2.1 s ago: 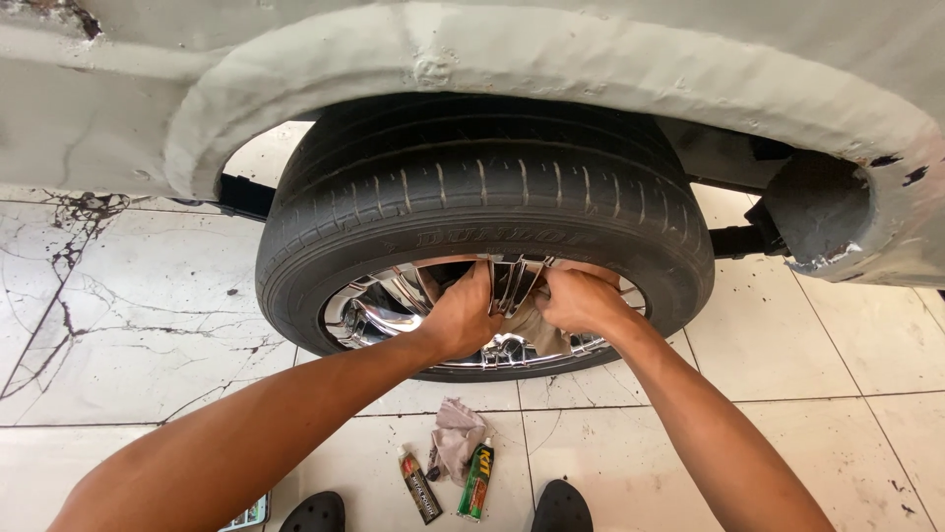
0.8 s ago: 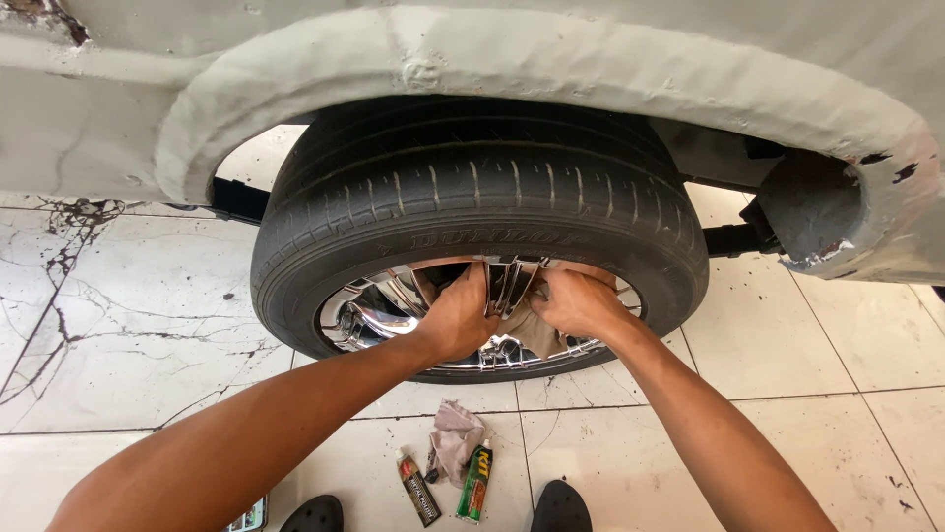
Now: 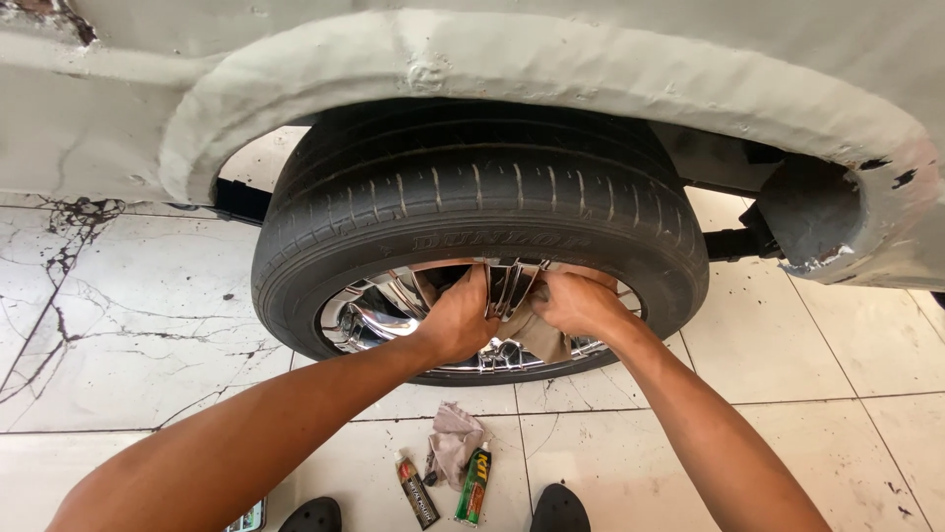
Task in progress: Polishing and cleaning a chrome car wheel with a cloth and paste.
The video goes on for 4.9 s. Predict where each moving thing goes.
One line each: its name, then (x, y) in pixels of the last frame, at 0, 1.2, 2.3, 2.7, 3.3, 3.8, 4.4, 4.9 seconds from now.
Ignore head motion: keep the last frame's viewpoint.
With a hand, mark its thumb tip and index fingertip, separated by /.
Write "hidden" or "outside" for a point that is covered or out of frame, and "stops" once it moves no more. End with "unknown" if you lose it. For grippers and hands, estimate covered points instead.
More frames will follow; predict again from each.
beige polishing cloth: (536, 331) (508, 296) (518, 294) (514, 313) (520, 294) (523, 295) (506, 297) (509, 290)
left hand: (494, 317)/(485, 272) (501, 266)/(494, 267) (509, 270)/(494, 283) (500, 320)/(506, 264) (511, 276)/(497, 278) (504, 291)/(500, 303) (496, 296)/(489, 289) (487, 263)/(481, 285)
right hand: (536, 303)/(544, 301) (517, 301)/(519, 285) (544, 279)/(524, 287) (522, 309)/(522, 282) (536, 274)/(533, 297) (557, 271)/(541, 302) (530, 285)/(537, 314) (527, 273)/(535, 312)

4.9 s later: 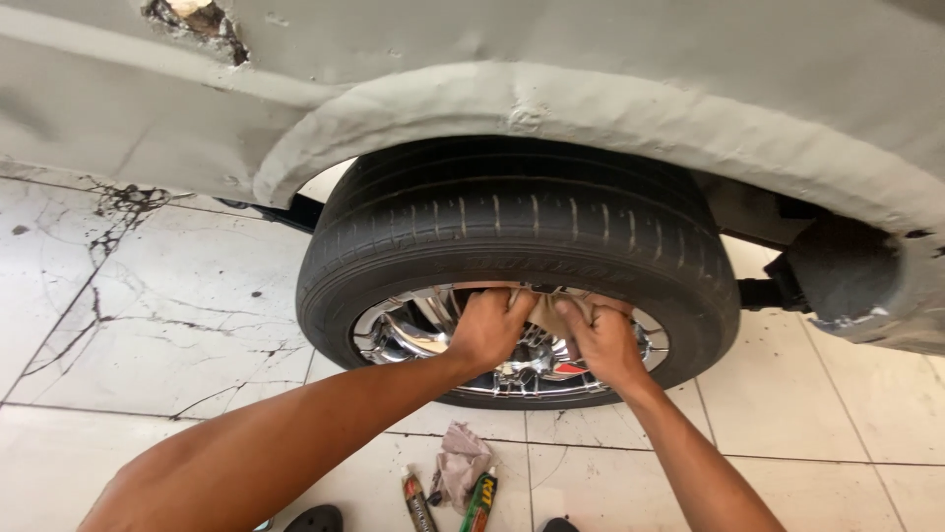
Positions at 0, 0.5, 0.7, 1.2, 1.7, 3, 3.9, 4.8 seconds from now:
beige polishing cloth: (546, 315) (550, 319) (555, 315) (538, 334) (550, 315) (560, 343) (558, 342) (551, 329)
left hand: (531, 286)/(520, 307) (551, 307)/(533, 309) (552, 319)/(531, 312) (521, 336)/(518, 295) (546, 300)/(529, 296) (544, 327)/(536, 324) (558, 337)/(554, 324) (547, 329)/(526, 324)
right hand: (566, 300)/(567, 339) (560, 313)/(557, 328) (580, 301)/(568, 332) (534, 343)/(546, 312) (567, 298)/(559, 315) (586, 332)/(572, 330) (563, 356)/(569, 332) (580, 327)/(563, 330)

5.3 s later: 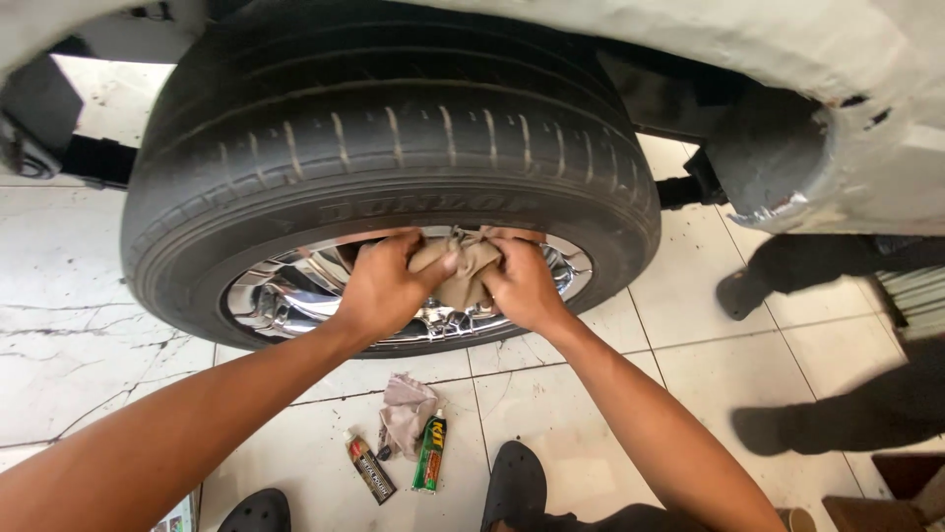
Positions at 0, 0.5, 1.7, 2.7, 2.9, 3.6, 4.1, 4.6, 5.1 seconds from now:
beige polishing cloth: (461, 270) (461, 260) (453, 256) (445, 253) (443, 276) (460, 265) (454, 278) (450, 249) (451, 283)
left hand: (455, 259)/(435, 250) (445, 241)/(439, 240) (441, 255)/(427, 238) (443, 248)/(443, 233) (441, 275)/(419, 236) (431, 262)/(457, 242) (447, 272)/(427, 234) (425, 229)/(441, 225) (437, 274)/(422, 241)
right hand: (478, 263)/(468, 258) (491, 231)/(471, 258) (469, 249)/(468, 271) (461, 250)/(458, 255) (456, 284)/(447, 248) (488, 233)/(471, 265) (471, 270)/(461, 253) (480, 226)/(465, 251) (454, 279)/(455, 242)

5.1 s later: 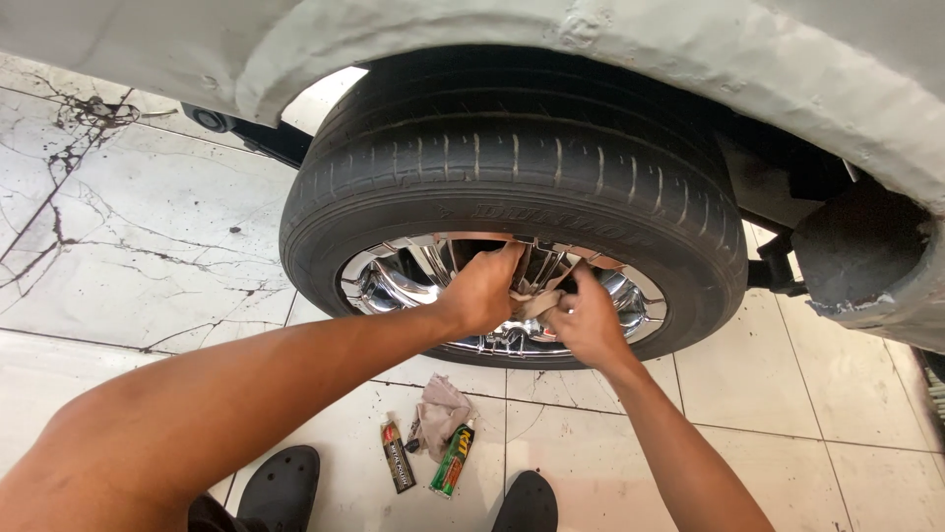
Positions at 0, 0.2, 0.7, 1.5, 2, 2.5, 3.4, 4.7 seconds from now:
beige polishing cloth: (537, 304) (537, 304) (538, 305) (551, 292) (559, 284) (554, 291) (530, 308) (551, 287)
left hand: (529, 293)/(522, 260) (514, 301)/(517, 259) (521, 302)/(524, 263) (550, 281)/(527, 266) (555, 264)/(531, 278) (553, 276)/(525, 272) (518, 308)/(518, 260) (533, 263)/(529, 263)
right hand: (541, 302)/(549, 269) (529, 308)/(544, 268) (548, 296)/(549, 280) (563, 285)/(555, 280) (576, 276)/(554, 279) (579, 274)/(558, 282) (526, 320)/(558, 281) (587, 265)/(551, 286)

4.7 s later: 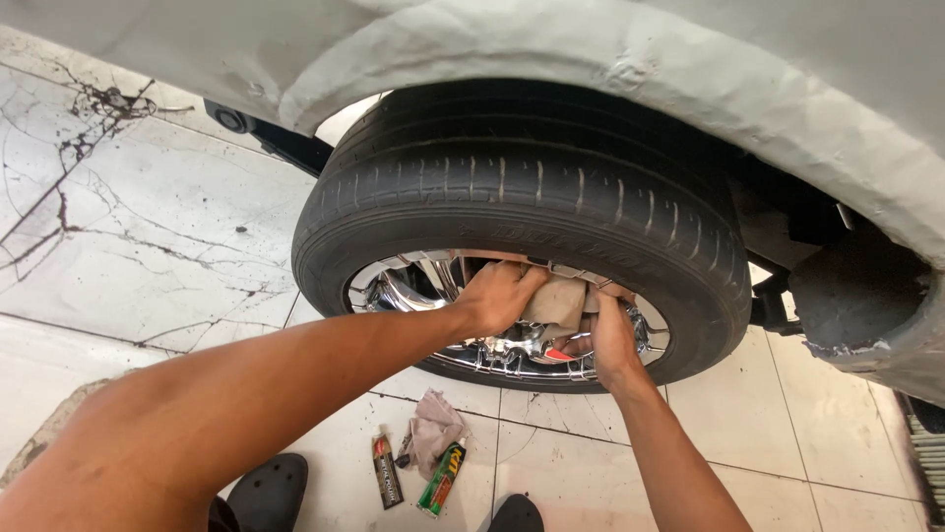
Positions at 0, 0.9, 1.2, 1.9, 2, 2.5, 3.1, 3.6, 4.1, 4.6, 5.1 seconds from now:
beige polishing cloth: (558, 303) (517, 341) (527, 333) (539, 323) (539, 326) (544, 325) (544, 329) (550, 319) (545, 326) (548, 331) (553, 316)
left hand: (543, 279)/(538, 277) (522, 316)/(527, 275) (524, 319)/(529, 271) (542, 289)/(546, 282) (551, 275)/(531, 300) (549, 284)/(523, 313) (558, 291)/(540, 294) (550, 272)/(522, 308) (547, 273)/(533, 274) (548, 295)/(529, 305) (550, 267)/(528, 293)
right hand: (596, 285)/(558, 302) (528, 328)/(557, 296) (529, 328)/(558, 302) (588, 285)/(571, 317) (584, 289)/(570, 315) (591, 290)/(568, 321) (586, 287)/(562, 307) (596, 285)/(568, 311) (586, 283)/(558, 304) (594, 291)/(561, 303) (600, 288)/(563, 302)

